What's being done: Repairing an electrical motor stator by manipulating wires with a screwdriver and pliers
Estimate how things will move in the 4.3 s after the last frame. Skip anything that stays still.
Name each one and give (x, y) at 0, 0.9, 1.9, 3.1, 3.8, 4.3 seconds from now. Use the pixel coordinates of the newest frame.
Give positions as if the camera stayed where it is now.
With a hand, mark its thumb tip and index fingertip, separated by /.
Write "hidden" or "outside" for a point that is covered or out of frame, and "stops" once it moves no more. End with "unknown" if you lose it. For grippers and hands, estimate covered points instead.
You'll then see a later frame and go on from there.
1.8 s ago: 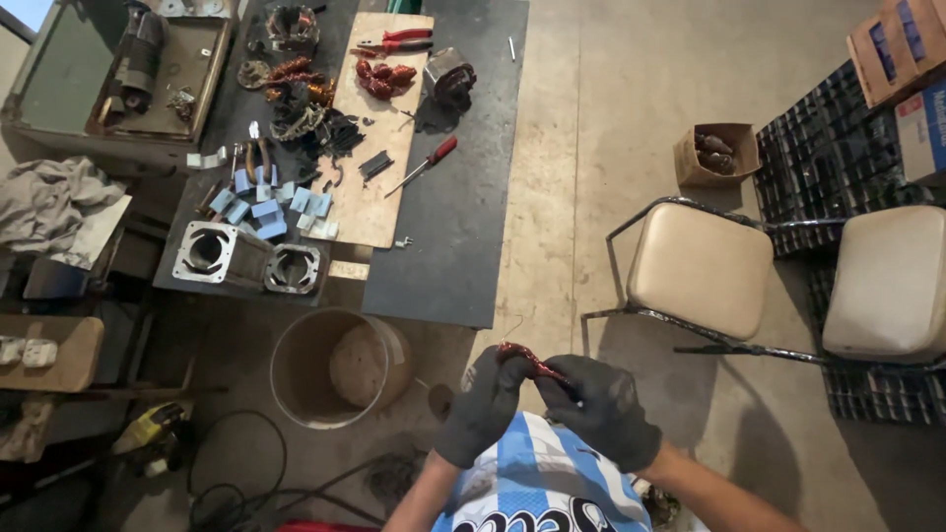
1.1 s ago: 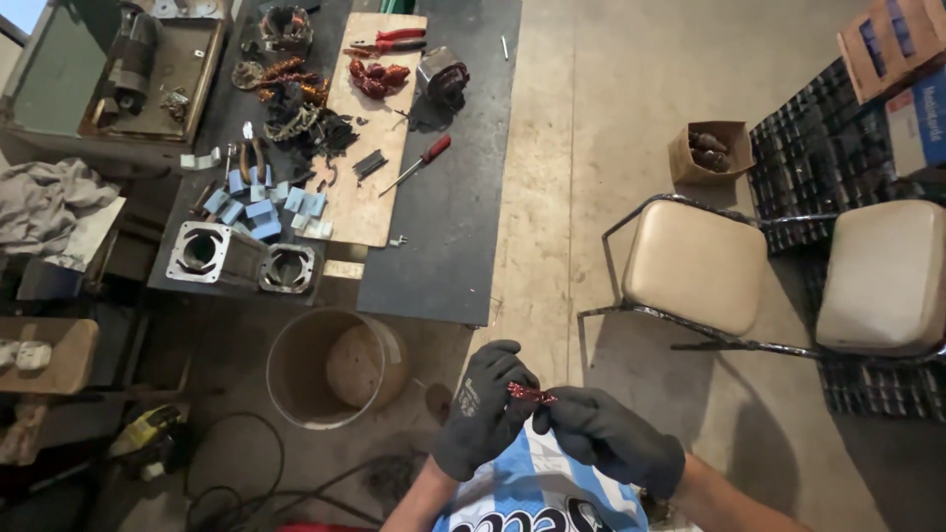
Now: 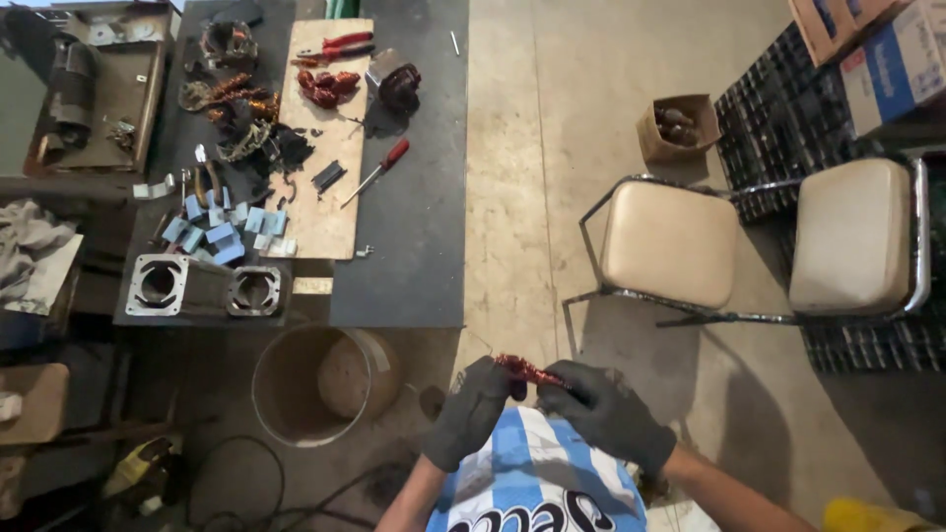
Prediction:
twisted copper wire coil: (531, 371) (531, 371) (539, 394) (501, 347) (523, 344) (505, 359)
left hand: (508, 367)/(525, 392) (506, 363)/(526, 380) (505, 378)/(518, 380) (497, 352)/(520, 346) (508, 371)/(514, 358) (491, 386)/(488, 373)
right hand: (542, 391)/(549, 401) (546, 387)/(537, 369) (544, 380)/(528, 426) (518, 354)/(520, 389) (541, 355)/(541, 385) (520, 372)/(516, 364)

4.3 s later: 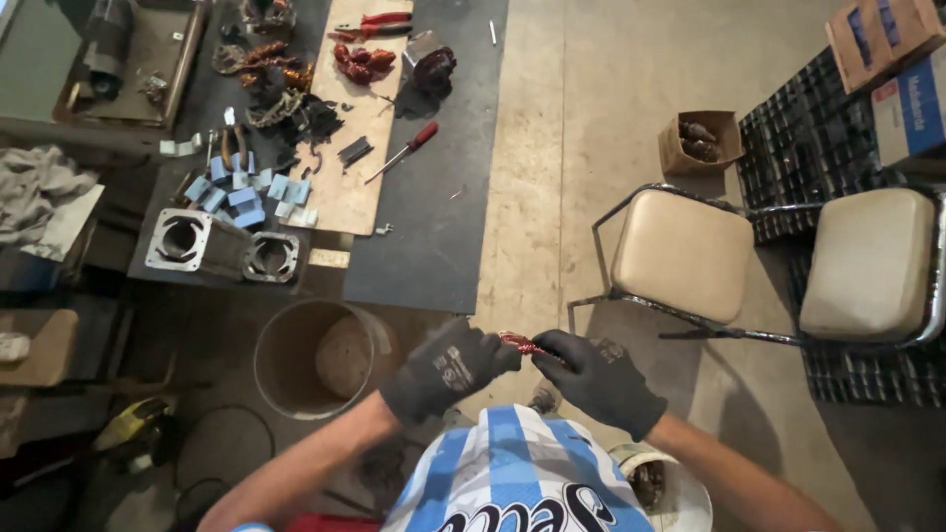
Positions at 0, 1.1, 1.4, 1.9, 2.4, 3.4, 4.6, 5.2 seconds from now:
twisted copper wire coil: (523, 344) (537, 364) (532, 363) (517, 362) (503, 376) (512, 341) (544, 421) (521, 379)
left hand: (505, 371)/(505, 357) (511, 346)/(520, 348) (519, 361)/(513, 360) (491, 374)/(506, 375) (485, 331)/(492, 343) (505, 341)/(517, 341) (511, 420)/(543, 404) (502, 371)/(523, 372)
right hand: (538, 357)/(533, 350) (540, 366)/(534, 396) (540, 365)/(539, 380) (539, 365)/(539, 355) (521, 384)/(510, 380) (530, 346)/(522, 318) (567, 392)/(553, 448) (527, 402)/(527, 379)

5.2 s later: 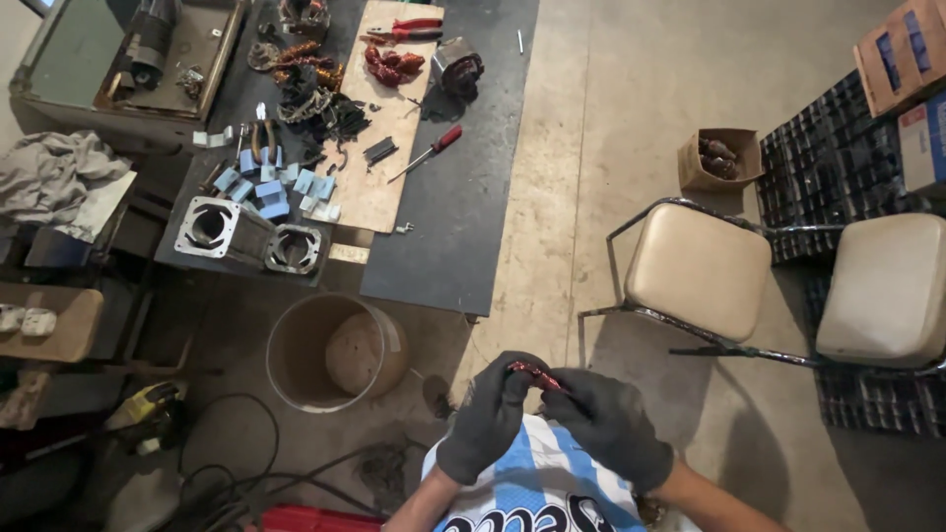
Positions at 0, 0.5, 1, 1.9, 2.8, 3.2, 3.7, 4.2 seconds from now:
twisted copper wire coil: (541, 378) (530, 375) (520, 353) (517, 348) (522, 337) (520, 356) (501, 339) (515, 349)
left hand: (524, 368)/(543, 371) (532, 369)/(548, 367) (517, 349)/(540, 334) (522, 345)/(551, 343) (527, 354)/(546, 342) (529, 358)/(543, 356) (521, 336)/(536, 341) (522, 348)/(538, 354)
right hand: (545, 402)/(545, 379) (557, 384)/(556, 411) (542, 365)/(538, 393) (532, 378)/(531, 373) (541, 371)/(539, 359) (577, 351)/(535, 396) (527, 371)/(528, 368) (546, 368)/(530, 398)

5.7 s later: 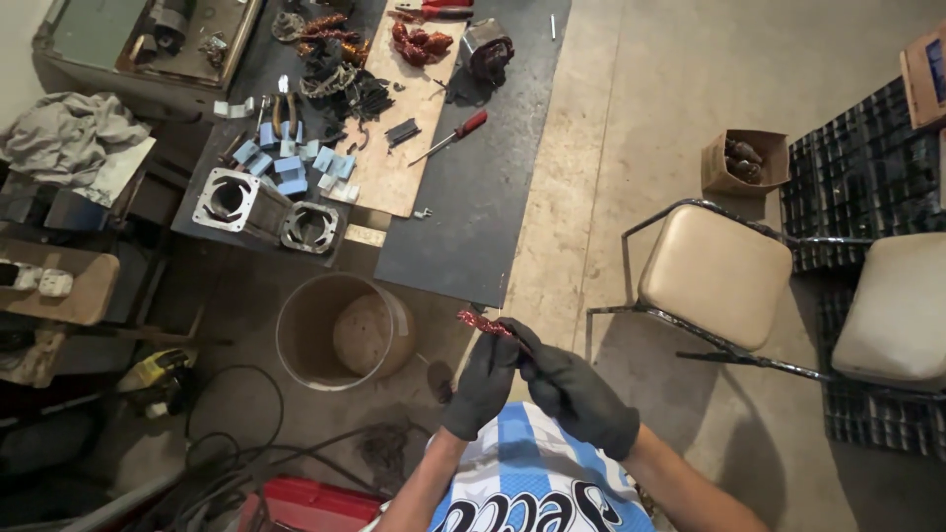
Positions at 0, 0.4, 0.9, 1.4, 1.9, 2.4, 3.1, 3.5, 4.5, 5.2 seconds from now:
twisted copper wire coil: (489, 327) (499, 325) (486, 380) (522, 363) (502, 340) (504, 293) (538, 233) (512, 211) (482, 180) (517, 168)
left hand: (510, 337)/(516, 347) (515, 334)/(530, 327) (506, 341)/(512, 339) (517, 356)/(526, 330) (499, 330)/(517, 319) (501, 285)/(507, 283) (529, 226)/(535, 227) (503, 198)/(511, 199) (467, 154)/(490, 154) (496, 152)/(509, 149)
right hand: (525, 349)/(518, 365) (529, 352)/(526, 348) (535, 364)/(509, 380) (504, 376)/(494, 394) (510, 367)/(488, 379) (518, 330)/(516, 307) (565, 273)/(562, 252) (536, 230)/(529, 250) (476, 230)/(494, 242) (535, 183)/(538, 215)

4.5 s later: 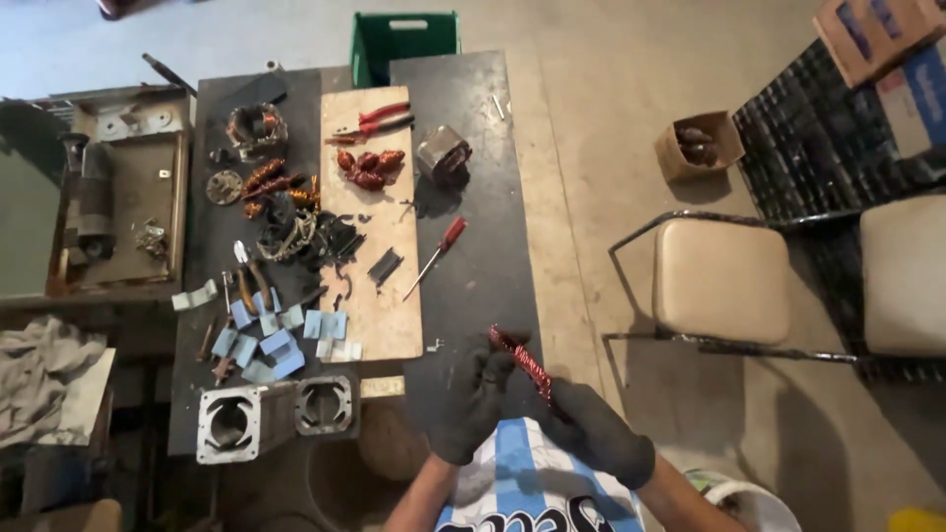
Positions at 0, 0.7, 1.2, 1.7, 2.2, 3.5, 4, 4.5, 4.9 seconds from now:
twisted copper wire coil: (523, 362) (556, 338) (543, 328) (533, 316) (539, 316) (537, 304) (521, 292) (496, 277) (482, 268)
left hand: (504, 350)/(526, 337) (531, 334)/(543, 324) (535, 333)/(520, 343) (527, 315)/(525, 306) (523, 306)/(531, 296) (532, 299)/(536, 302) (521, 293)/(524, 287) (493, 280)/(486, 289) (479, 269)/(478, 264)
right hand: (532, 411)/(559, 424) (577, 341)/(596, 380) (564, 350)/(572, 376) (562, 343)/(544, 326) (548, 312)/(550, 343) (535, 308)/(579, 337) (547, 295)/(566, 321) (520, 302)/(538, 310) (507, 282)/(493, 277)

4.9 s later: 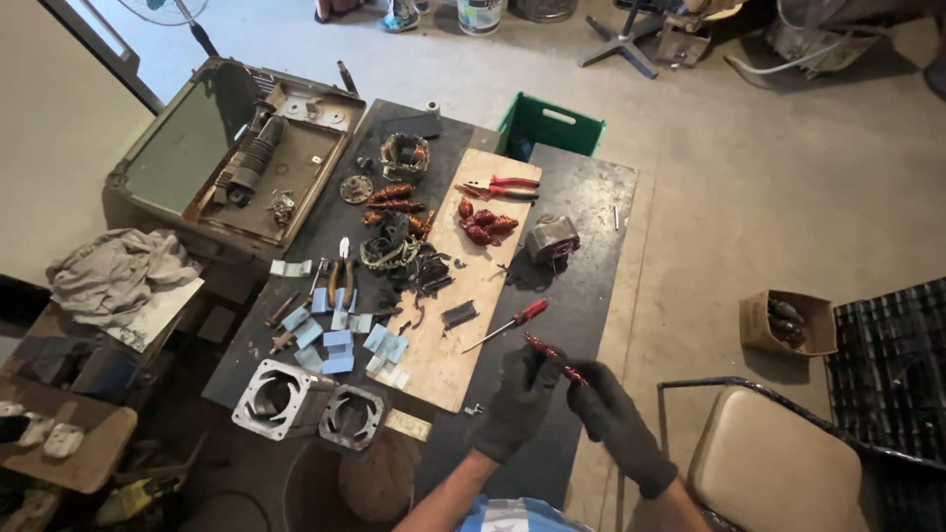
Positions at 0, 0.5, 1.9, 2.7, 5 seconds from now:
twisted copper wire coil: (557, 361) (563, 354) (555, 340) (552, 338) hidden
steel motor stator with dark windings: (551, 241) (551, 241) (551, 241) (551, 241) (531, 374)
left hand: (557, 361)/(554, 355) (564, 346)/(566, 358) (553, 329)/(548, 350) (558, 339)/(559, 349) unknown
right hand: (578, 385)/(564, 374) (583, 361)/(575, 397) (565, 368)/(563, 353) (570, 374)/(568, 358) (530, 392)/(528, 344)

